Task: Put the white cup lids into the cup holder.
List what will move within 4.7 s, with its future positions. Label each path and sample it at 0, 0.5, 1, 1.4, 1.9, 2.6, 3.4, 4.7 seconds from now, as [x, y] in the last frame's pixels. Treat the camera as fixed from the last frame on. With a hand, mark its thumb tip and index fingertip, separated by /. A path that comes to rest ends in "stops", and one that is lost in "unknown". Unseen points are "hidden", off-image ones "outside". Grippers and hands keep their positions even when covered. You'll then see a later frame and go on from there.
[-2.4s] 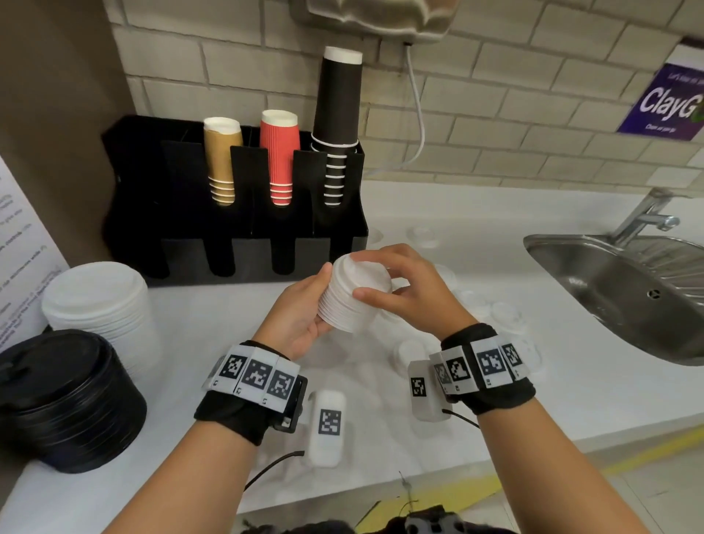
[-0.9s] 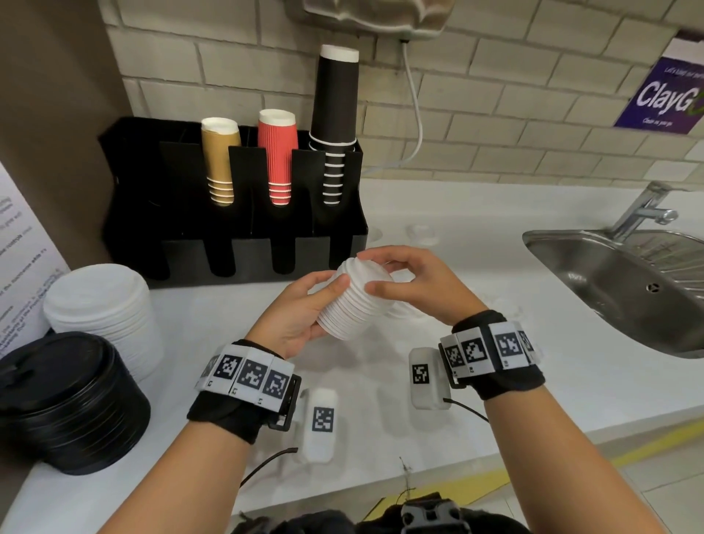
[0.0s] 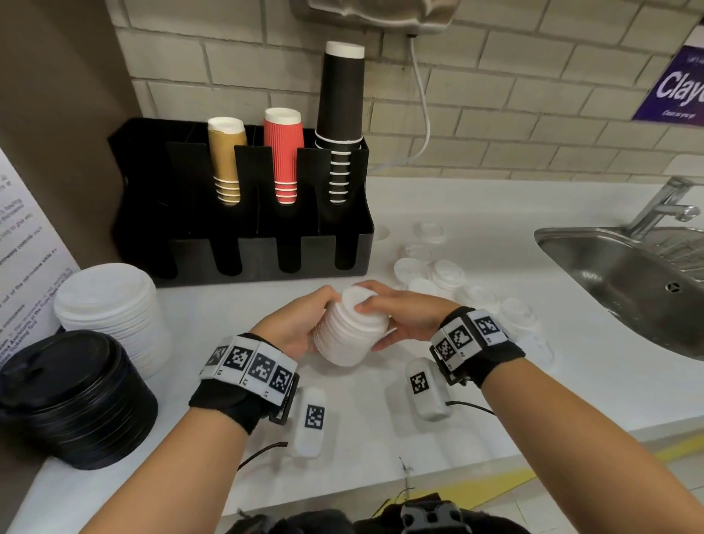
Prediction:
stack of small white lids: [350, 328] [334, 313] stops
small white cup lid: [410, 270] [410, 270] [405, 269] [408, 277] [356, 296] [353, 293] [339, 304] [346, 297]
left hand: [339, 301]/[350, 312] [328, 316]/[324, 291] [350, 337]/[333, 286] [350, 344]/[325, 289] [347, 335]/[328, 292] [351, 333]/[331, 295] [349, 335]/[330, 288] [354, 329]/[320, 264]
right hand: [352, 309]/[343, 296] [347, 299]/[351, 295] [399, 277]/[397, 265] [407, 293]/[407, 270] [355, 299]/[352, 274] [352, 295]/[352, 268] [337, 323]/[333, 293] [338, 312]/[334, 283]

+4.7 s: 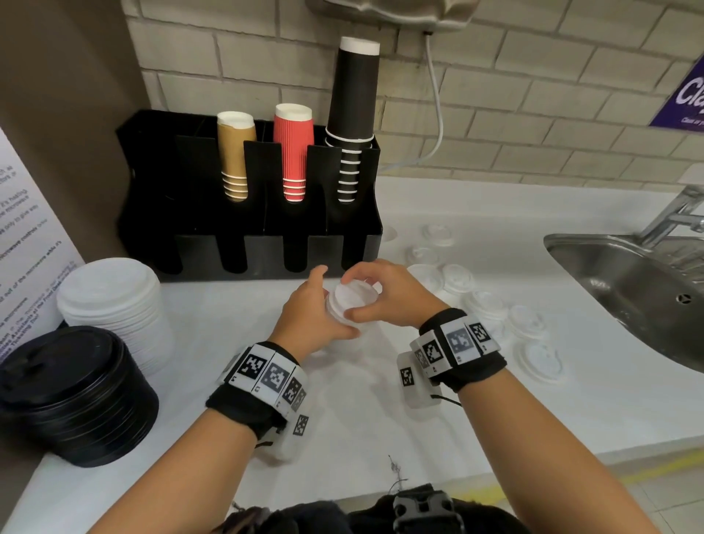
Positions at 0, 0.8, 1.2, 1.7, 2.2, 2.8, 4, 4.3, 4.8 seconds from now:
small white cup lid: [425, 276] hidden hidden [361, 290] [351, 298] [352, 296] hidden hidden hidden
small white cup lid: [485, 305] [485, 305] [485, 305] [485, 305] [485, 305] hidden [355, 295] stops
left hand: [360, 333]/[327, 265] [358, 333]/[342, 283] [357, 332]/[341, 284] [358, 330]/[328, 265] [357, 330]/[338, 280] [352, 327]/[353, 291] [356, 325]/[328, 262] [355, 326]/[338, 270] [355, 324]/[351, 275]
right hand: [344, 315]/[341, 285] [383, 293]/[375, 281] [408, 298]/[409, 281] [361, 292]/[362, 276] [346, 320]/[345, 285] [451, 288]/[467, 273] [344, 307]/[345, 280] [340, 308]/[341, 282] [389, 297]/[392, 279]

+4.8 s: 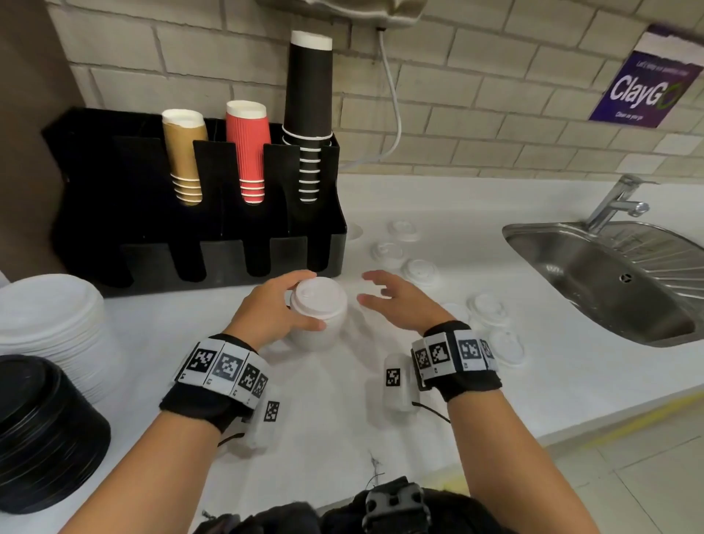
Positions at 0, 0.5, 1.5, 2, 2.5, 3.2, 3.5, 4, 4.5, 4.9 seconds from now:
small white cup lid: [454, 314] [413, 308] [326, 296] [313, 294] [320, 293] [320, 293] [320, 293] hidden hidden hidden
small white cup lid: [506, 346] [506, 346] [506, 346] [506, 346] [506, 346] [478, 340] [467, 337] [325, 293] stops
small white cup lid: [489, 308] [489, 308] [489, 308] [489, 308] [489, 308] [489, 308] [489, 308] [489, 308] [489, 308] [446, 303]
left hand: [324, 327]/[316, 277] [324, 327]/[318, 280] [326, 326]/[286, 247] [325, 326]/[275, 248] [329, 321]/[316, 282] [327, 321]/[317, 284] [330, 320]/[317, 284] [334, 323]/[281, 248] [335, 321]/[312, 273] [336, 316]/[323, 282]
right hand: [356, 296]/[359, 277] [441, 314]/[446, 307] [324, 303]/[324, 276] [307, 311]/[301, 280] [335, 288]/[341, 269] [477, 338]/[500, 325] [462, 344]/[482, 313] [321, 302]/[319, 273] [315, 308]/[315, 275] [407, 280]/[418, 268]

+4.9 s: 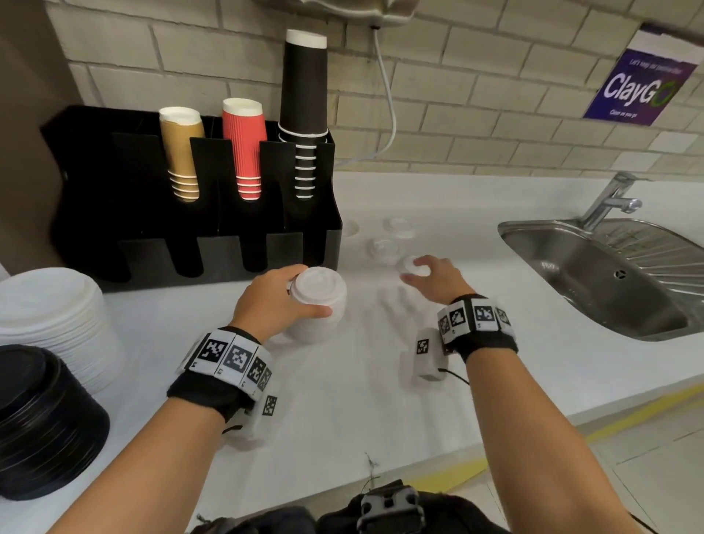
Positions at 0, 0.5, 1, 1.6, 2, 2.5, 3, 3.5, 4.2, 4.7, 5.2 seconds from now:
small white cup lid: [433, 297] [378, 289] [327, 282] [324, 284] [327, 277] [327, 277] hidden hidden hidden hidden hidden
small white cup lid: [414, 265] [414, 265] [414, 265] [414, 265] [395, 262] [370, 259] [343, 255] [331, 271] [333, 269] [333, 269] hidden
small white cup lid: [384, 249] [384, 249] [384, 249] [384, 249] [384, 249] [384, 249] hidden hidden hidden [375, 234] [335, 265]
left hand: [331, 309]/[318, 277] [333, 308]/[321, 276] [337, 309]/[294, 242] [336, 311]/[315, 266] [339, 303]/[324, 273] [343, 297]/[324, 269] [350, 292]/[325, 262] [346, 294]/[296, 232] [349, 287]/[327, 265] [347, 287]/[324, 261] [347, 290]/[297, 229]
right hand: [401, 275]/[413, 263] [463, 307]/[468, 289] [326, 290]/[326, 263] [314, 299]/[313, 272] [371, 253]/[378, 248] [404, 274]/[405, 257] [344, 260]/[329, 241] [332, 281]/[314, 259] [373, 250]/[375, 237] [363, 220]/[359, 220] [334, 272]/[318, 249]

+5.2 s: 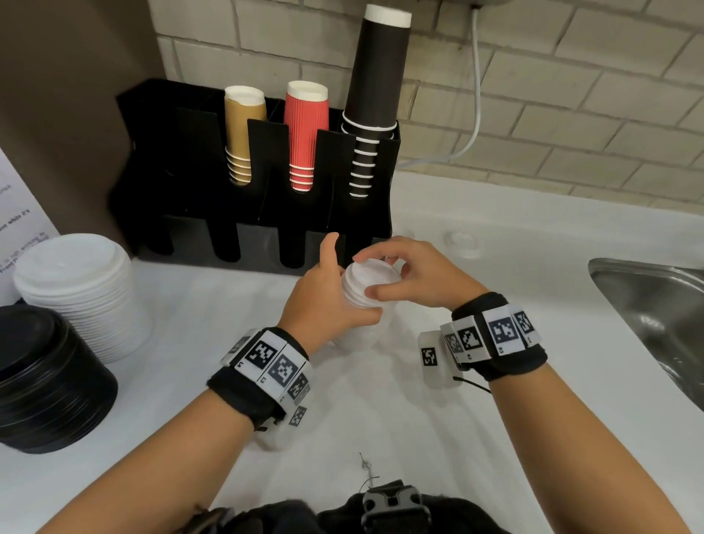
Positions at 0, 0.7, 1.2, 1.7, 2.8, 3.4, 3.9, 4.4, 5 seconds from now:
small white cup lid: hidden hidden hidden [429, 232] [372, 274] [376, 272] [376, 272] hidden hidden
small white cup lid: [463, 244] [463, 244] [463, 244] [463, 244] [463, 244] [459, 234] [456, 226] [379, 269] [371, 276]
left hand: [378, 311]/[337, 231] [386, 307]/[369, 269] [386, 306]/[365, 269] [386, 308]/[365, 269] [396, 296]/[373, 267] [391, 291]/[376, 265] [388, 290]/[374, 260] [397, 302]/[371, 257] [373, 312]/[359, 273]
right hand: [367, 289]/[355, 259] [364, 292]/[360, 269] [393, 252]/[397, 238] [435, 207]/[434, 210] [369, 259]/[366, 252] [438, 238]/[453, 229] [454, 215]/[454, 215] [371, 269]/[376, 243] [358, 280]/[356, 251]

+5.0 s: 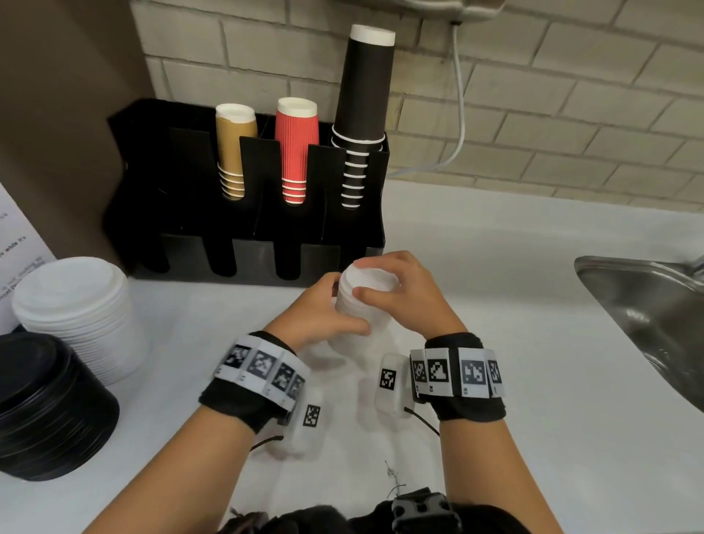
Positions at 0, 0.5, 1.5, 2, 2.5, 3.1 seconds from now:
stack of small white lids: [361, 312] [396, 308] [398, 306] hidden hidden hidden
short stack of white lids: hidden hidden [407, 272] [292, 266] [265, 273] [242, 242]
left hand: [371, 321]/[355, 283] [374, 277]/[373, 305] [279, 294]/[291, 297] [283, 263]/[293, 232] [246, 261]/[269, 241] [215, 242]/[232, 218]
right hand: [355, 290]/[352, 262] [397, 278]/[396, 253] [398, 306]/[385, 263] [277, 297]/[266, 236] [267, 292]/[250, 234] [237, 272]/[232, 209]

